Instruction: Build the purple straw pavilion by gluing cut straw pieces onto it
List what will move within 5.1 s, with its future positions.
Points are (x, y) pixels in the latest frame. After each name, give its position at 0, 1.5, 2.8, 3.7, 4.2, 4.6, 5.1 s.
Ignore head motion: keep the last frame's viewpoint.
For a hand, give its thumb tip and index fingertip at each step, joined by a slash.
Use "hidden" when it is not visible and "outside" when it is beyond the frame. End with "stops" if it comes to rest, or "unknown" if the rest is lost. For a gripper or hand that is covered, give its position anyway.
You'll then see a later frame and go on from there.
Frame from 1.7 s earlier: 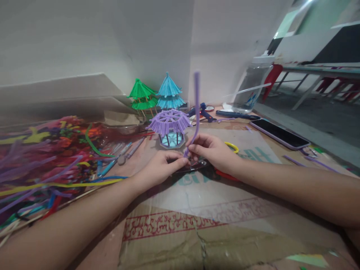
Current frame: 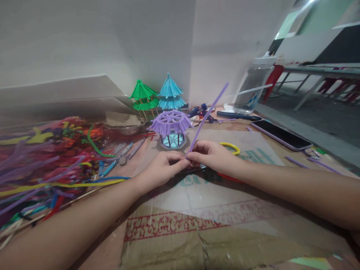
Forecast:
long purple pipe cleaner: (206, 116) (202, 118) (198, 117) (193, 111) (187, 108) (185, 103) (202, 105)
red and yellow handled scissors: (209, 170) (209, 170) (209, 170) (209, 170) (210, 174) (233, 142) (218, 155)
left hand: (190, 162)/(192, 168) (189, 160)/(192, 170) (186, 158)/(190, 167) (188, 156)/(187, 163) (184, 152)/(184, 158) (183, 150)/(184, 157) (188, 160)/(189, 164)
right hand: (184, 156)/(188, 158) (185, 154)/(191, 160) (185, 154)/(191, 158) (226, 166)/(208, 156) (227, 167)/(209, 166) (240, 155)/(227, 145) (227, 169)/(217, 159)

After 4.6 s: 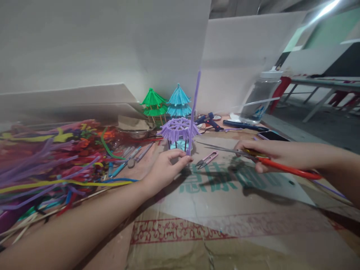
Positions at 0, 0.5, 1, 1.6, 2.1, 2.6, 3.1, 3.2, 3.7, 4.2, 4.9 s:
long purple pipe cleaner: (194, 113) (211, 115) (220, 112) (219, 113) (214, 113) (208, 113) (193, 133) (192, 132) (191, 142) (201, 158) (201, 158)
red and yellow handled scissors: (241, 153) (226, 164) (225, 165) (225, 166) (224, 165) (226, 165) (223, 169) (218, 171) (212, 174) stops
short purple pipe cleaner piece: hidden hidden hidden hidden hidden hidden (190, 154) (190, 152) (194, 168) hidden hidden
left hand: (191, 158)/(190, 164) (195, 167)/(196, 171) (197, 169)/(197, 173) (195, 169)/(198, 172) (197, 168)/(198, 171) (197, 169)/(197, 172) (192, 159)/(190, 163) (189, 157)/(188, 160) (194, 168)/(195, 171) (192, 166)/(193, 168) (184, 157)/(181, 159)
right hand: (247, 166)/(234, 155) (234, 179)/(223, 169) (231, 181)/(218, 170) (232, 182)/(219, 170) (229, 181)/(219, 170) (232, 181)/(224, 176) (231, 180)/(224, 169) (228, 178)/(213, 167) (228, 181)/(208, 170) (227, 181)/(209, 171) (225, 139)/(223, 136)

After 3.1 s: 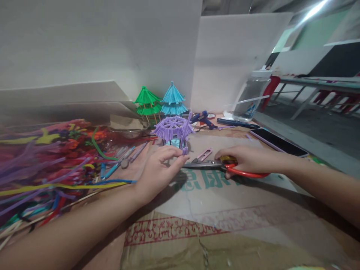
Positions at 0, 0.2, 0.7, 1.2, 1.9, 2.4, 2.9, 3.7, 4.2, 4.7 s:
long purple pipe cleaner: (187, 131) (186, 130) (185, 141) (195, 157) stops
red and yellow handled scissors: (217, 166) (212, 167) (206, 171) stops
blue hot glue gun: (201, 118) (201, 118) (201, 118) (201, 118) (201, 118) (201, 118) (217, 116) (214, 131) (212, 133) (211, 133)
short purple pipe cleaner piece: (184, 152) (185, 150) (189, 165) hidden hidden hidden hidden hidden hidden hidden
left hand: (186, 157)/(185, 161) (184, 155)/(183, 158) (189, 166)/(190, 169) (187, 164)/(188, 166) (179, 155)/(176, 157) (175, 149)/(172, 155) (168, 147)/(167, 151) (172, 149)/(172, 153) stops
right hand: (225, 176)/(218, 166) (222, 174)/(208, 164) (222, 177)/(203, 167) (221, 177)/(204, 168) (219, 137)/(217, 133) (203, 126)/(204, 121) (209, 122)/(205, 123) (202, 138)/(210, 139) stops

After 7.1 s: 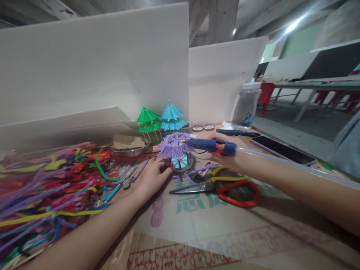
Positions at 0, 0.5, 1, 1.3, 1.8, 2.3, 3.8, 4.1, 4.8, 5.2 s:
blue hot glue gun: (213, 146) (214, 129) (198, 132) stops
short purple pipe cleaner piece: hidden hidden hidden hidden (187, 174) (186, 178) (186, 175) (187, 177) (197, 147) (197, 148)
left hand: (173, 166)/(174, 169) (174, 169)/(174, 172) (177, 171)/(177, 173) (177, 171)/(178, 173) (182, 176)/(183, 176) (184, 179)/(184, 179) (183, 175)/(183, 179) (184, 176)/(182, 182) (176, 168)/(176, 167) (178, 166)/(173, 158)
right hand: (202, 155)/(208, 149) (210, 133)/(213, 135) (198, 134)/(199, 132) (203, 137)/(203, 133) (191, 179)/(188, 171) (190, 178)/(186, 179) (192, 179)/(191, 180) (190, 181)/(190, 182) (199, 149)/(200, 154) (198, 150)/(199, 154)

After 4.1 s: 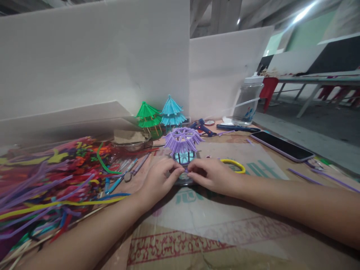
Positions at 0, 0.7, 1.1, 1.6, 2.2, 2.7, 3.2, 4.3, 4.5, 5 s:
short purple pipe cleaner piece: (186, 171) (196, 142) (197, 142) (195, 145) (194, 150) (193, 154) hidden hidden hidden hidden
left hand: (183, 169)/(182, 175) (176, 162)/(176, 161) (178, 161)/(173, 153) (180, 162)/(175, 154) (180, 164)/(177, 152) (179, 165)/(176, 159) (177, 162)/(172, 165) (178, 163)/(178, 157) (175, 161)/(175, 162) (172, 159)/(170, 156)
right hand: (190, 175)/(189, 175) (198, 144)/(200, 148) (198, 145)/(199, 149) (197, 147)/(198, 150) (196, 151)/(197, 155) (195, 155)/(196, 159) (197, 157)/(198, 154) (192, 160)/(188, 145) (194, 161)/(191, 145) (200, 159)/(195, 159)

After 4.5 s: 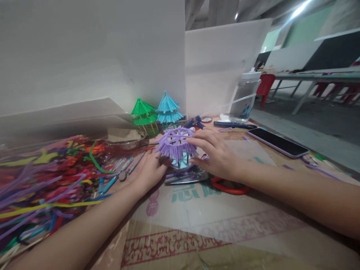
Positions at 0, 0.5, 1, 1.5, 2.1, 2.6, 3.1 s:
left hand: (171, 159)/(171, 160) (168, 157)/(166, 154) (171, 158)/(170, 146) (171, 159)/(170, 153) (171, 160)/(172, 152) (171, 160)/(170, 153) (171, 160)/(170, 155)
right hand: (190, 159)/(186, 143) (197, 157)/(192, 157) (194, 158)/(180, 152) (193, 160)/(184, 156) (194, 163)/(185, 161) (196, 159)/(181, 154) (195, 158)/(182, 151)

